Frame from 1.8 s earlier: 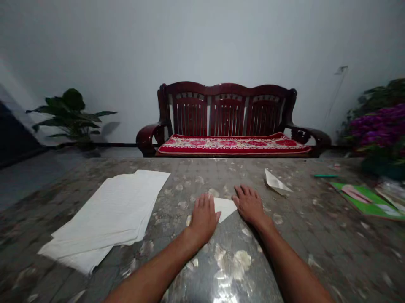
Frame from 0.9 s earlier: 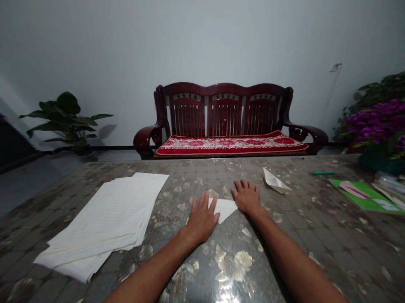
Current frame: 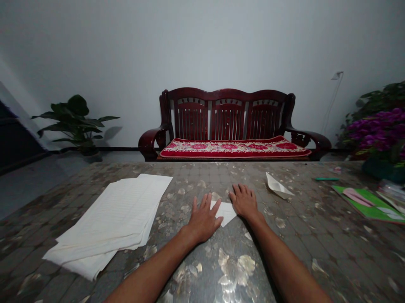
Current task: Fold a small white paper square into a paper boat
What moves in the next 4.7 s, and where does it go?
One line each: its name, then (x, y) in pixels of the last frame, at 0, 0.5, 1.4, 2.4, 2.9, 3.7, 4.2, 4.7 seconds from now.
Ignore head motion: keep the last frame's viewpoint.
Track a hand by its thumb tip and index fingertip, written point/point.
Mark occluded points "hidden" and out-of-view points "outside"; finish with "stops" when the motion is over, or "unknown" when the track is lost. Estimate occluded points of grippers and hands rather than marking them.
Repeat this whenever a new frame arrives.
white folded paper: (225, 211) (223, 212) (225, 210) (229, 210) (224, 194) (225, 193) (220, 193) (226, 190)
left hand: (222, 219)/(220, 201) (200, 202)/(207, 198) (210, 205)/(208, 200) (213, 210)/(211, 212) (212, 210)/(216, 210) (219, 214)/(224, 195) (224, 205)/(220, 189) (226, 210)/(223, 192)
right hand: (230, 194)/(234, 186) (234, 190)/(238, 183) (242, 210)/(238, 201) (240, 191)/(241, 190) (224, 197)/(223, 185) (223, 195)/(220, 194) (223, 195)/(216, 191) (224, 196)/(219, 193)

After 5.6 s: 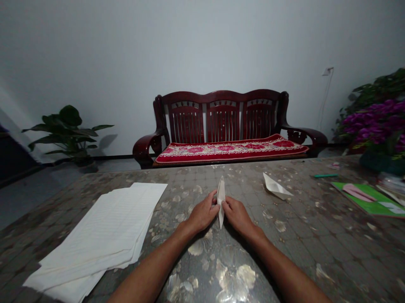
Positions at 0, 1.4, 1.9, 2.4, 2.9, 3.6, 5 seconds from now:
white folded paper: (221, 200) (219, 215) (229, 207) (232, 205) (230, 206) (223, 217) (221, 217)
left hand: (218, 205)/(218, 191) (209, 208)/(214, 202) (222, 207)/(220, 198) (220, 200)/(221, 200) (223, 206)/(222, 198) (210, 212)/(217, 205) (214, 218)/(216, 215)
right hand: (221, 201)/(214, 202) (230, 208)/(223, 198) (226, 203)/(227, 208) unknown

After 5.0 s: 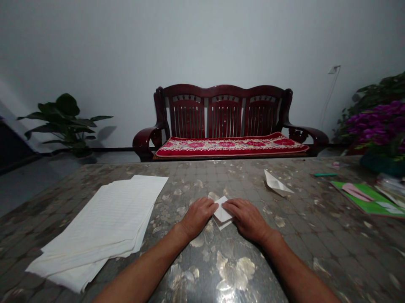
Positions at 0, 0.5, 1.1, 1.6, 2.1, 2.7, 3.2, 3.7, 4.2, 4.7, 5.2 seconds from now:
left hand: (215, 212)/(217, 209) (215, 215)/(218, 210) (214, 216)/(217, 211) (213, 217)/(218, 214) (213, 219)/(212, 220) (213, 220)/(212, 223) (213, 220)/(212, 222) (217, 229)/(213, 220) (217, 228)/(215, 220) stops
right hand: (233, 216)/(223, 207) (230, 218)/(220, 213) (226, 219)/(221, 216) (228, 222)/(221, 217) (224, 224)/(222, 223) (223, 226)/(221, 226) (222, 224)/(223, 227) (221, 224)/(226, 229) (221, 224)/(225, 231) (221, 229)/(224, 233) (220, 228)/(225, 233)

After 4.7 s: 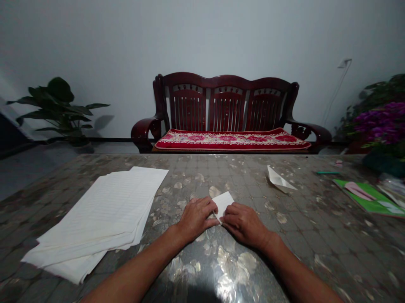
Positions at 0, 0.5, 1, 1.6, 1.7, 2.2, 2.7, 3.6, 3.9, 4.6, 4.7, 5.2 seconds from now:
white folded paper: (223, 204) (222, 203) (222, 204) (222, 205) (222, 205) (224, 207) (223, 210) stops
left hand: (219, 223)/(216, 214) (217, 220)/(216, 214) (215, 218)/(216, 214) (215, 218)/(215, 214) (216, 218)/(216, 214) (226, 224)/(218, 210) (225, 221)/(226, 200) (230, 223)/(221, 200) (229, 221)/(220, 198) stops
right hand: (223, 223)/(225, 228) (221, 223)/(226, 228) (221, 222)/(226, 228) (221, 224)/(224, 229) (220, 224)/(222, 227) (230, 209)/(224, 209) (227, 211)/(220, 196) (228, 206)/(225, 191) (229, 201)/(227, 187) (220, 193)/(222, 182) (223, 192)/(224, 181) (222, 188)/(226, 178)

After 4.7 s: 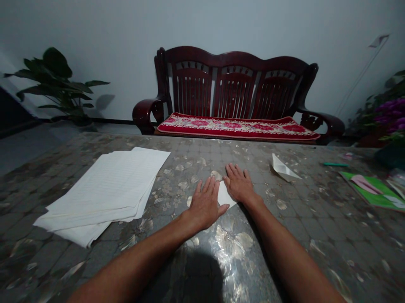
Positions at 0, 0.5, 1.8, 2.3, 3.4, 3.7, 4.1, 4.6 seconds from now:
left hand: (227, 203)/(219, 182) (227, 203)/(219, 183) (224, 203)/(219, 183) (219, 201)/(219, 183) (217, 195)/(220, 192) (216, 191)/(217, 191) (213, 190)/(211, 193) (214, 188)/(212, 191)
right hand: (224, 177)/(226, 166) (223, 173)/(228, 164) (230, 192)/(227, 178) (231, 207)/(225, 192) (237, 196)/(230, 192) (239, 194)/(235, 195) (241, 194)/(239, 198) (240, 189)/(239, 194)

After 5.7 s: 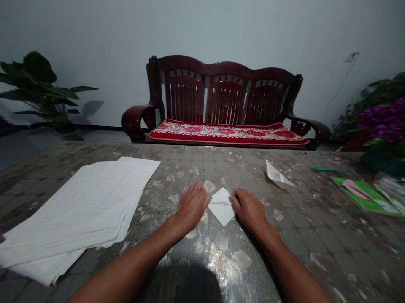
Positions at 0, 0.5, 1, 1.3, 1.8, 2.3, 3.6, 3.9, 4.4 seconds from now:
left hand: (208, 197)/(204, 199) (209, 198)/(207, 202) (208, 197)/(206, 202) (206, 197)/(207, 203) (207, 198)/(207, 203) (206, 197)/(210, 197) (220, 218)/(224, 197) stops
right hand: (232, 197)/(234, 201) (232, 198)/(232, 200) (231, 197)/(233, 200) (231, 196)/(234, 200) (230, 197)/(226, 192) (229, 197)/(225, 193) (228, 198)/(227, 192) (229, 198)/(230, 190) (229, 199)/(230, 187)

